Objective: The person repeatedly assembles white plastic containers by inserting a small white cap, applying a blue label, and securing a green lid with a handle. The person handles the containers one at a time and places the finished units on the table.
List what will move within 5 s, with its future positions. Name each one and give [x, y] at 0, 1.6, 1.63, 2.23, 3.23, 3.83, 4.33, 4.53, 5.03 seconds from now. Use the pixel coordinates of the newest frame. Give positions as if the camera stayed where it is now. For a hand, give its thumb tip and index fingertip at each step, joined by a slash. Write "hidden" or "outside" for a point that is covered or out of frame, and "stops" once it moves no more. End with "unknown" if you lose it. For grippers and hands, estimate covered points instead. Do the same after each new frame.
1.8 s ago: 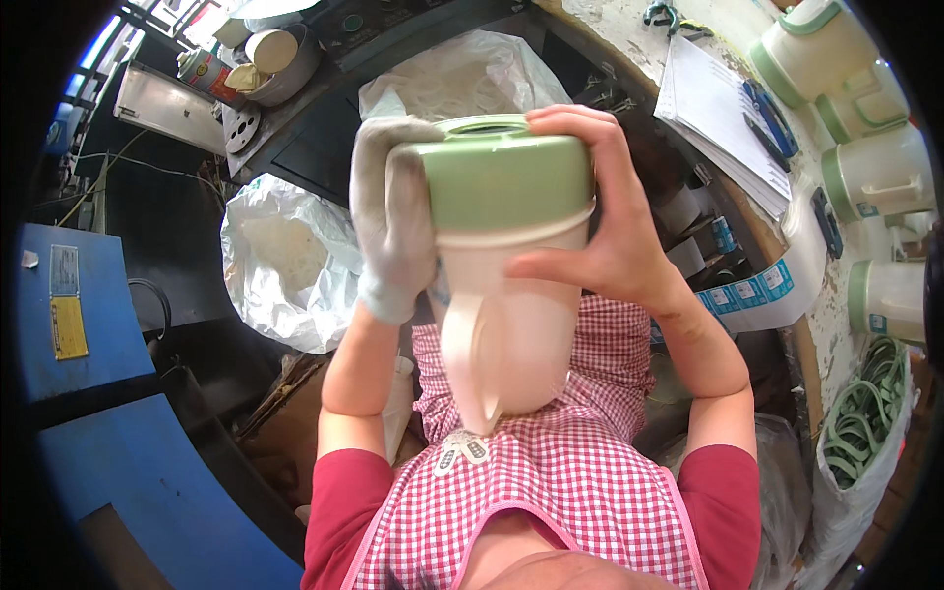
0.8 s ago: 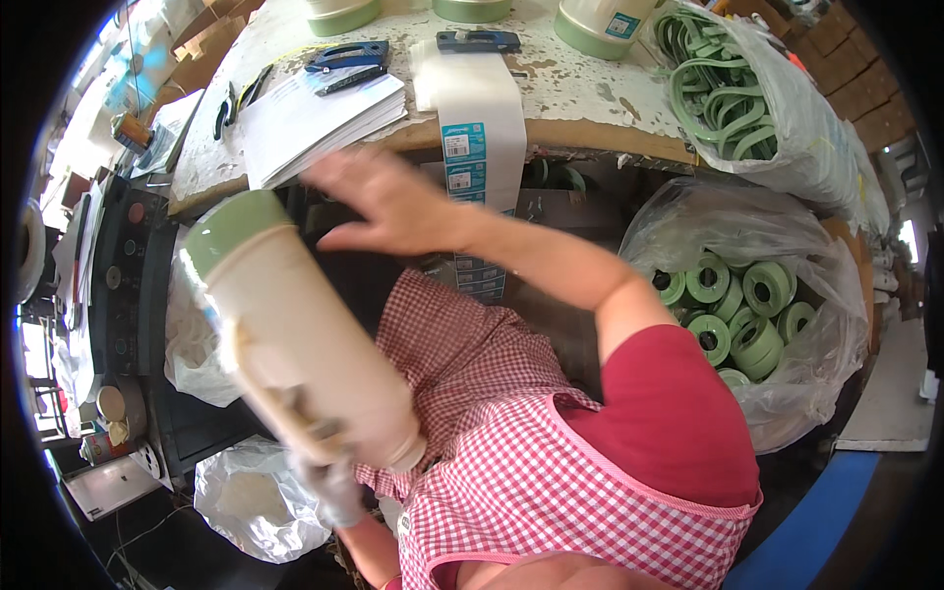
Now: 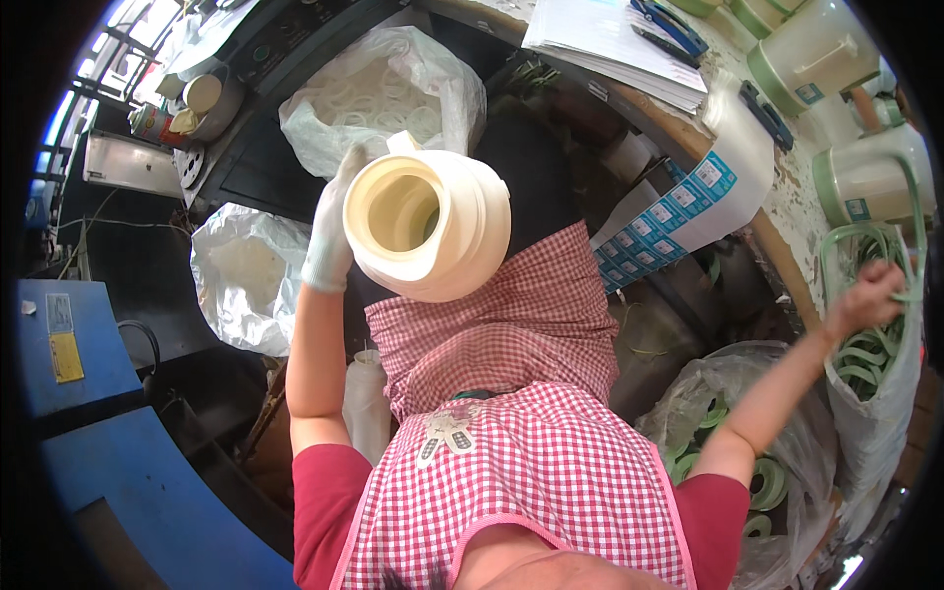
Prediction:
white plastic jug body: [431, 224] [436, 196] [393, 184] hidden hidden [820, 41] stops
round green lid: hidden [458, 214] [463, 212] hidden hidden [786, 85] stops
green carrying handle: [885, 229] [578, 57] [510, 81] hidden hidden hidden hidden hidden hidden
white plastic jug body: hidden hidden hidden [313, 528] [339, 529] [227, 368] [232, 296] [268, 242] [413, 299]
thin white plastic sprue: hidden hidden hidden hidden hidden [299, 22] [414, 180] [407, 102] [503, 183]
left hand: [349, 185]/[359, 153] [296, 172]/[314, 155] [264, 164]/[281, 144] [280, 413]/[284, 418] [361, 519]/[360, 518] [382, 367]/[339, 342] [291, 151]/[400, 105] [327, 203]/[406, 105] [412, 272]/[406, 176]
right hand: [893, 264]/[880, 265] [447, 113]/[408, 105] [425, 104]/[401, 96] [785, 104]/[795, 102] outside [290, 34]/[272, 61] [374, 217]/[412, 197] [363, 171]/[392, 160] [424, 253]/[463, 223]

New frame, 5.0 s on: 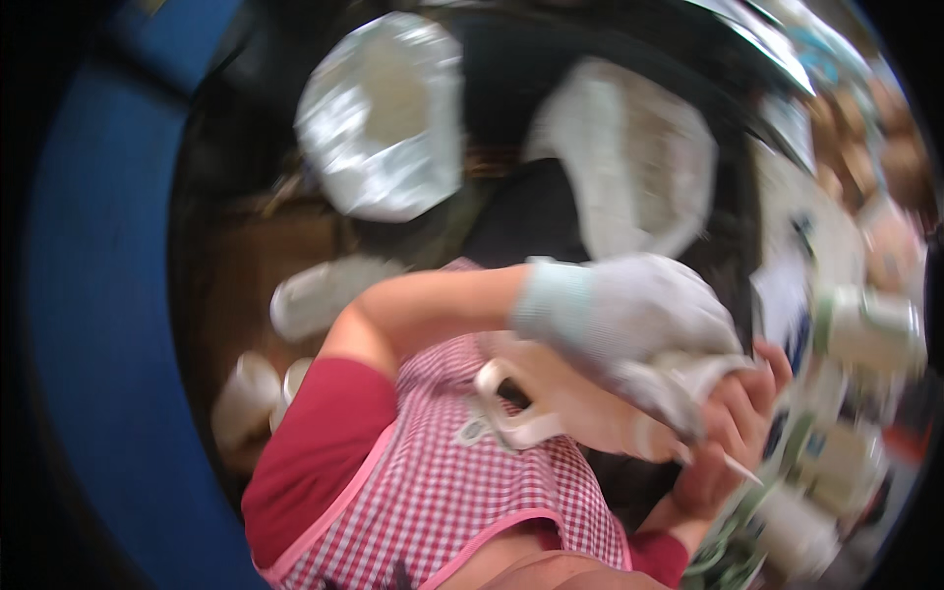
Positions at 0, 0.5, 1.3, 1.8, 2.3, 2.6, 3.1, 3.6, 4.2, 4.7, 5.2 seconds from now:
white plastic jug body: [605, 398] [631, 392] [604, 199] [687, 340] [702, 349] [725, 371] [641, 343] [611, 332] [682, 435] [669, 424] [682, 430]
small white ring cap: hidden hidden [691, 205] [580, 307] [564, 297] hidden hidden hidden hidden hidden hidden
blue barcode label: hidden hidden hidden hidden hidden hidden [720, 435] [721, 436] [729, 442] [586, 388] [565, 370]
left hand: [676, 444]/[708, 373] [583, 462]/[729, 365] [549, 281]/[560, 164] [576, 335]/[627, 264] [577, 337]/[621, 267] [572, 346]/[626, 281] [640, 120]/[642, 95] [646, 157]/[643, 145] [657, 239]/[659, 249] [660, 237]/[657, 251] [659, 245]/[661, 255]
right hand: [690, 445]/[684, 414] [906, 317]/[894, 296] [682, 234]/[678, 184] [571, 347]/[574, 302] [568, 335]/[564, 301] [574, 351]/[575, 346] [718, 450]/[731, 455] [716, 445]/[728, 452] [726, 452]/[734, 453] [595, 395]/[606, 375] [571, 377]/[590, 359]

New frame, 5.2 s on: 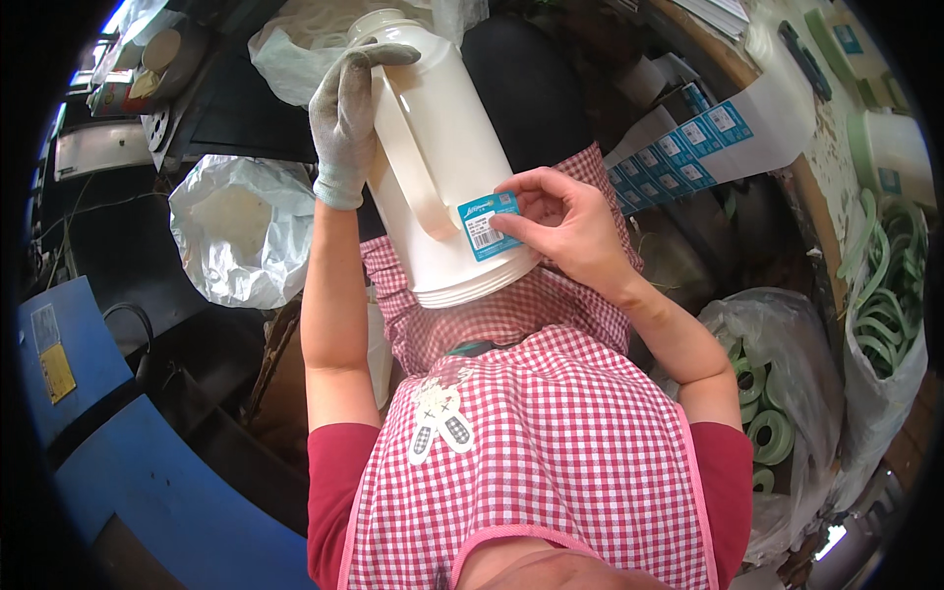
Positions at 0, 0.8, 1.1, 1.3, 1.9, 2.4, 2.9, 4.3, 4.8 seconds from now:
white plastic jug body: [440, 165] [369, 191] [418, 170] [434, 168] [421, 145] [422, 151] [400, 159] outside [374, 25]
blue barcode label: [491, 226] hidden hidden hidden hidden hidden hidden [270, 100] [320, 116]
small black knife: outside outside outside outside outside [464, 98] outside stops
left hand: [357, 61]/[402, 53] [169, 97]/outside [350, 14]/[353, 22] [375, 19]/[374, 27] [337, 85]/[331, 60] [393, 111]/[350, 74] [323, 5]/[311, 14] unknown
right hand: [496, 226]/[504, 188] [546, 49]/[541, 63] outside outside outside [431, 103]/[476, 99] [630, 4]/[639, 23] unknown

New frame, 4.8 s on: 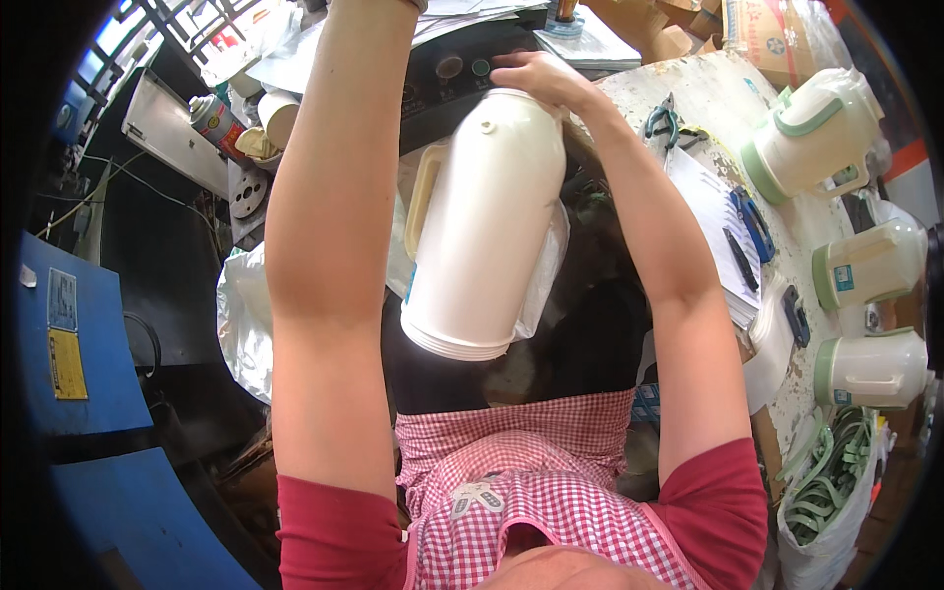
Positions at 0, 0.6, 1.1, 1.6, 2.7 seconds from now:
white plastic jug body: [484, 224] [732, 414] [441, 277] [503, 352] [534, 439]
blue barcode label: [410, 286] [397, 228] [381, 139] [442, 292] [474, 430]
round green lid: hidden hidden hidden outside [554, 259]
left hand: outside [358, 19]/[393, 20] [478, 190]/[476, 158] [439, 234]/[462, 205] [384, 322]/[444, 244]
right hand: [489, 79]/[492, 66] [797, 365]/[802, 332] [746, 525]/[756, 527] [695, 586]/[709, 580] [702, 283]/[605, 233]

